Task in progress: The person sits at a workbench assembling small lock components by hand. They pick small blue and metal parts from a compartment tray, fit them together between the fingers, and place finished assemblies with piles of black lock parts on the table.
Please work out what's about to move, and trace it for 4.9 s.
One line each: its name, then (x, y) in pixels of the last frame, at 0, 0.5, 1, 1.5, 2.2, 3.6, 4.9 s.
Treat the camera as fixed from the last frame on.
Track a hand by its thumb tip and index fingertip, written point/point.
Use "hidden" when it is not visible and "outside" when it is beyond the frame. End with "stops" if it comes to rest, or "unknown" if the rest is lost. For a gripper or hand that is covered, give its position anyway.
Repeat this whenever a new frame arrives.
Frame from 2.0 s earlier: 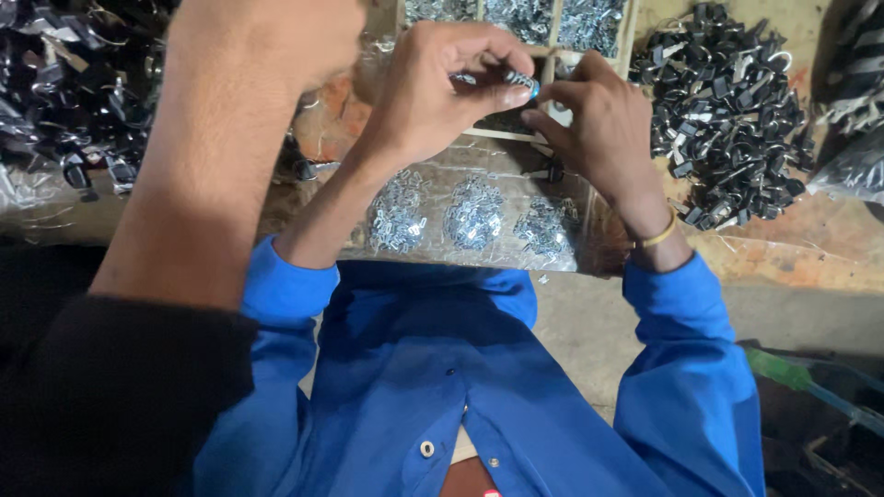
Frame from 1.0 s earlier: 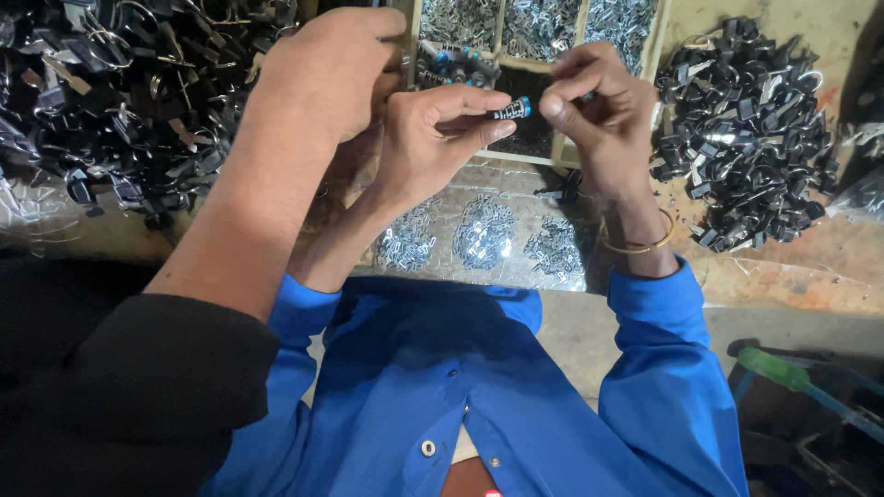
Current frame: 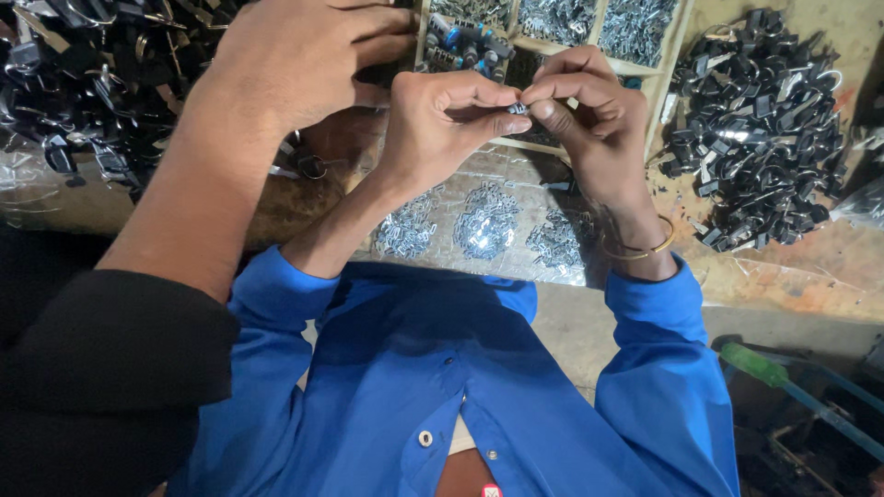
metal lock cylinder with blue end: (518, 108) (515, 110) (520, 106) (513, 109) (518, 105) (528, 98) (537, 96)
left hand: (518, 119)/(516, 97) (517, 119)/(514, 100) (518, 118)/(515, 94) (516, 121)/(515, 104) (517, 116)/(513, 96) (513, 110)/(517, 84) (536, 106)/(529, 88)
right hand: (529, 109)/(527, 97) (524, 108)/(521, 96) (543, 100)/(579, 59) (526, 106)/(547, 89) (539, 93)/(543, 90) (554, 92)/(558, 85) (551, 95)/(549, 88)

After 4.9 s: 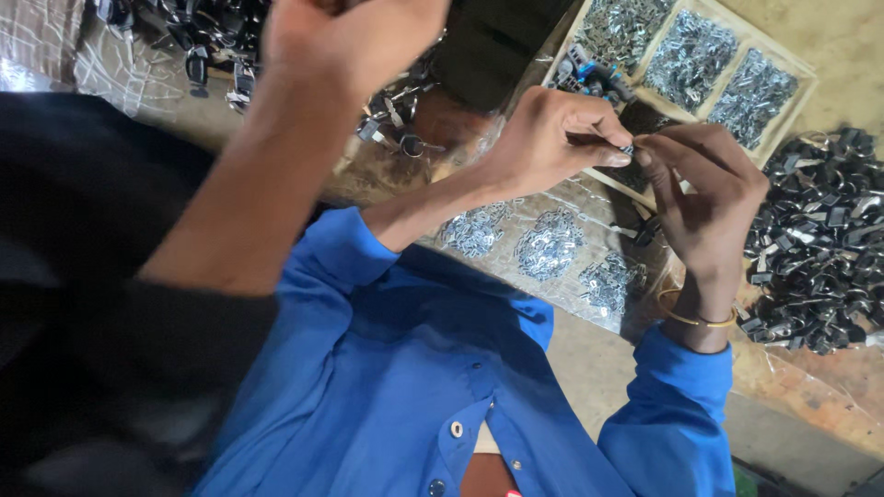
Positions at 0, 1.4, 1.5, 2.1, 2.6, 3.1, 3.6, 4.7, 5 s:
metal lock cylinder with blue end: (627, 149) (613, 154) (609, 154) (607, 153) (618, 154) (616, 145) (601, 144) (459, 270) (477, 272)
left hand: (622, 158)/(621, 139) (603, 161)/(602, 145) (603, 163)/(601, 146) (601, 161)/(597, 146) (597, 155)/(599, 145) (602, 153)/(602, 142) (579, 153)/(576, 133) (451, 280)/(447, 262) (470, 285)/(467, 268)
right hand: (642, 152)/(643, 145) (625, 149)/(631, 140) (622, 153)/(628, 145) (622, 158)/(631, 145) (635, 155)/(635, 142) (689, 165)/(692, 142) (560, 270)/(580, 270) (498, 282)/(508, 278) (496, 285)/(500, 282)

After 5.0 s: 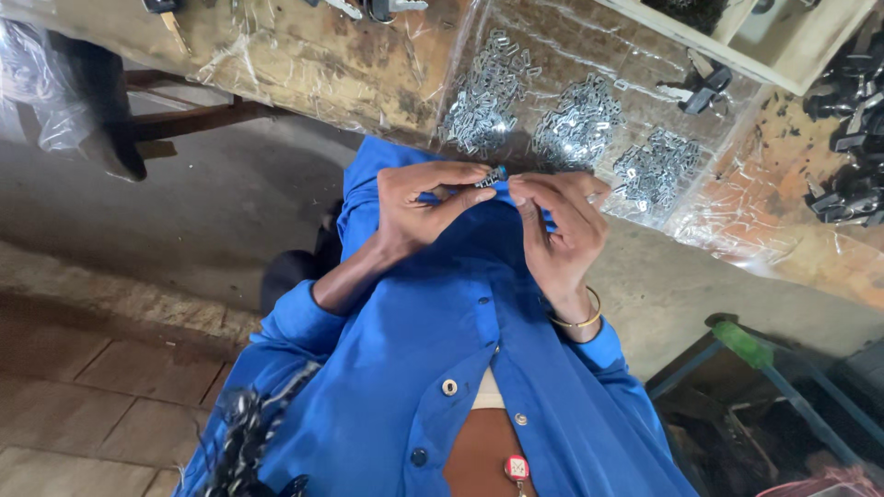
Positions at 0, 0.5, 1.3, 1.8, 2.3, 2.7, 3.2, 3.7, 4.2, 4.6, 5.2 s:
metal lock cylinder with blue end: (490, 177) (495, 177) (450, 164) (491, 185) (504, 181) (507, 180) (480, 177) (474, 169) (503, 181) (514, 196) (511, 210)
left hand: (483, 193)/(478, 174) (490, 194)/(482, 174) (441, 180)/(429, 164) (479, 197)/(474, 178) (493, 194)/(488, 175) (496, 196)/(491, 176) (467, 191)/(462, 173) (465, 184)/(457, 164) (494, 202)/(487, 178) (494, 212)/(497, 202) (498, 224)/(494, 202)
right hand: (513, 190)/(518, 186) (514, 185)/(530, 180) (447, 162)/(452, 154) (476, 216)/(480, 201) (536, 213)/(542, 201) (524, 198)/(548, 186) (504, 188)/(520, 153) (502, 188)/(520, 160) (523, 193)/(532, 187) (520, 215)/(546, 207) (584, 213)/(591, 211)

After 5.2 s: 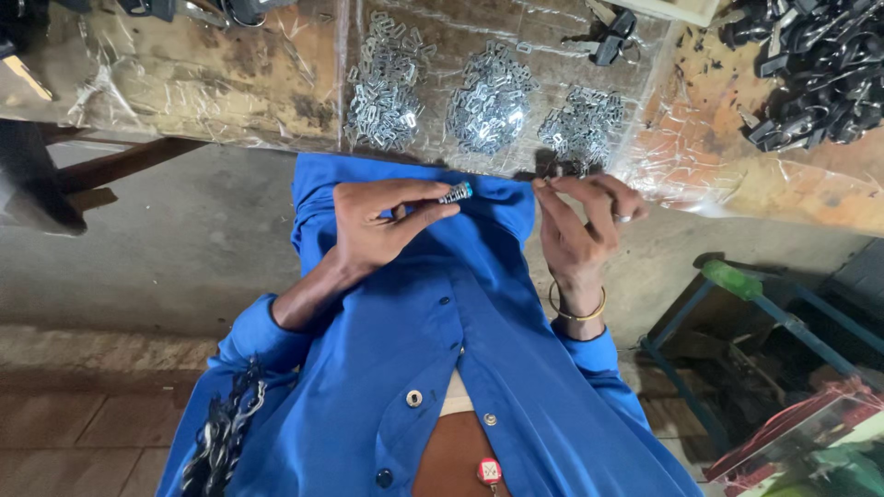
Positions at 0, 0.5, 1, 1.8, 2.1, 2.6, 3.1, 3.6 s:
metal lock cylinder with blue end: (457, 193) (468, 189) (476, 203) (453, 164) (464, 162) (444, 161) (408, 150) (456, 146)
left hand: (448, 210)/(439, 188) (454, 209)/(449, 191) (462, 221)/(462, 205) (443, 185)/(438, 158) (448, 186)/(446, 164) (428, 187)/(427, 170) (402, 171)/(387, 151) (442, 175)/(441, 156)
right hand: (532, 182)/(537, 180) (477, 201)/(515, 185) (482, 220)/(491, 206) (487, 187)/(494, 184) (473, 178)/(506, 153) (445, 182)/(450, 176) (447, 165)/(453, 165) (460, 164)/(481, 156)

